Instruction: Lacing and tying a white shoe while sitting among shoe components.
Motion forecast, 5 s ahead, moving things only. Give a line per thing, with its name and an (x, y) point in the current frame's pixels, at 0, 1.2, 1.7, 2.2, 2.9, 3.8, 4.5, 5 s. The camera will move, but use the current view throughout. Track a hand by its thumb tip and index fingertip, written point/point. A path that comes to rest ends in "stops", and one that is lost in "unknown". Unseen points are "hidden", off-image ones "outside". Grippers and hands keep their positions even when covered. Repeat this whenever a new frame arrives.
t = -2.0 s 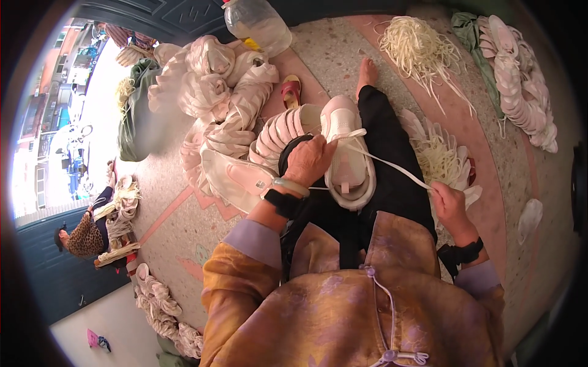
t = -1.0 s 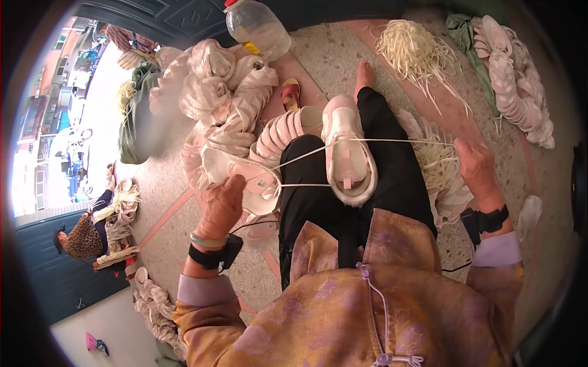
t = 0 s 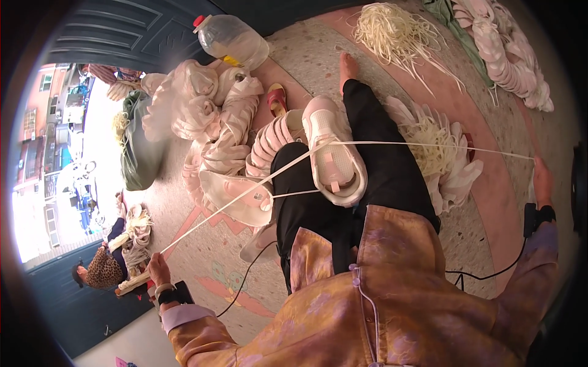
white shoe upper: (333, 152) (333, 149) (320, 160) (317, 145) (317, 145) (321, 149) (333, 146) (334, 146)
white shoelace: (329, 143) (323, 147) (310, 160) (301, 153) (332, 143) stops
left hand: (159, 255)/(159, 257) (150, 255)/(151, 258) (150, 267)/(154, 269) (209, 258)/(212, 265) (299, 147)/(301, 143) (307, 155)/(309, 163) stops
right hand: (538, 162)/(537, 157) (462, 89)/(469, 88) (364, 45)/(369, 42) (434, 119)/(431, 126) (371, 144)/(374, 150) (360, 131)/(359, 133) (348, 136)/(349, 140) (347, 137)/(346, 140)

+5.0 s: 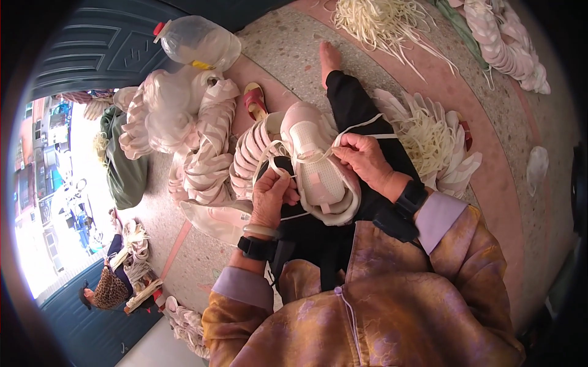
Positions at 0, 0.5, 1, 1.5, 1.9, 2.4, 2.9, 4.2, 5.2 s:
white shoelace: (314, 157) (313, 156) (315, 152) (303, 156) (298, 158) (328, 153) (324, 158) (329, 150) (335, 155)
left hand: (285, 173)/(289, 179) (290, 162)/(293, 171) (301, 163)/(294, 166) (307, 178)/(296, 168) (300, 175)/(300, 165) (306, 176)/(303, 169) (282, 155)/(279, 150) (324, 163)/(322, 158) (326, 169)/(325, 166)
right hand: (333, 149)/(332, 152) (332, 151)/(335, 150) (336, 149)/(342, 150) (315, 168)/(315, 167) (303, 166)/(307, 166) (470, 177)/(471, 178) (413, 174)/(414, 169) (339, 174)/(337, 153) (346, 166)/(351, 144)

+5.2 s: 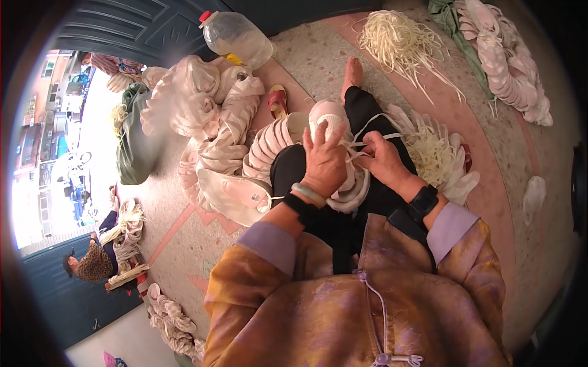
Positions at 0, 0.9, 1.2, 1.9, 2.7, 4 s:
white shoelace: (350, 148) (330, 150) stops
left hand: (341, 157)/(340, 155) (281, 185)/(279, 179) (320, 170)/(319, 156) (308, 170)/(306, 170) (311, 171)/(309, 170) (313, 171)/(310, 172)
right hand: (358, 159)/(364, 142) (346, 147)/(346, 140) (351, 147)/(355, 145) (347, 153)/(350, 148) (348, 143)/(344, 139) (340, 153)/(342, 146)

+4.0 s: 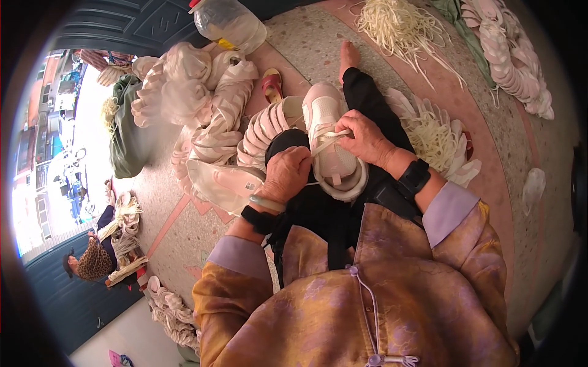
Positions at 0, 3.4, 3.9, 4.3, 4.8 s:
white shoelace: (330, 138) (343, 131) (332, 134) stops
left hand: (310, 158)/(307, 159) (291, 165)/(291, 170) (314, 140)/(314, 145) (308, 138)/(310, 142) (310, 144)/(310, 150)
right hand: (338, 139)/(340, 131) (382, 140)/(382, 148) (353, 128)/(354, 131) (356, 124)/(356, 126) (358, 133)/(360, 136)

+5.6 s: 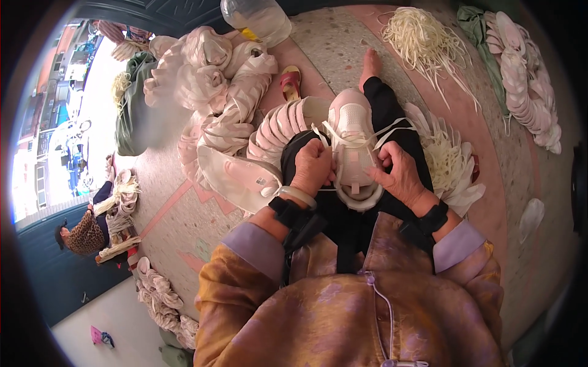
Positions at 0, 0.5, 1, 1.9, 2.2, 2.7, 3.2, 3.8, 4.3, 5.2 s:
left hand: (331, 148)/(330, 155) (337, 151)/(336, 157) (344, 148)/(340, 155) (345, 161)/(333, 157) (336, 160)/(334, 157) (355, 161)/(353, 156) (379, 181)/(384, 175) (383, 197)/(391, 181) (348, 163)/(348, 160) (336, 165)/(336, 154)
right hand: (372, 167)/(386, 158) (381, 170)/(392, 160) (379, 166)/(391, 157) (361, 159)/(362, 152) (346, 157)/(349, 157) (398, 179)/(404, 186) (400, 182)/(406, 188) (397, 188)/(401, 190) (374, 168)/(375, 157) (364, 159)/(363, 152)

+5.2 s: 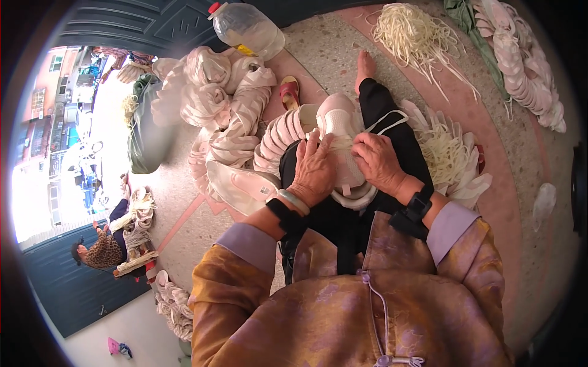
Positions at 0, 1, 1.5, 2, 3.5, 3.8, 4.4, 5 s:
white shoelace: (345, 141) (345, 141) (345, 140) (354, 144) (351, 149) (355, 148) (361, 145) (346, 152)
left hand: (331, 167)/(331, 157) (334, 168)/(336, 161) (338, 164)/(338, 156) (332, 146)/(334, 135) (322, 133)/(325, 139) (344, 147)/(344, 145) (359, 155)/(354, 155) (247, 185)/(246, 190)
right hand: (358, 159)/(356, 152) (356, 160)/(355, 152) (359, 157)/(359, 153) (441, 164)/(443, 162) (466, 189)/(467, 183) (396, 166)/(395, 144) (368, 157)/(367, 151) (369, 162)/(364, 145)

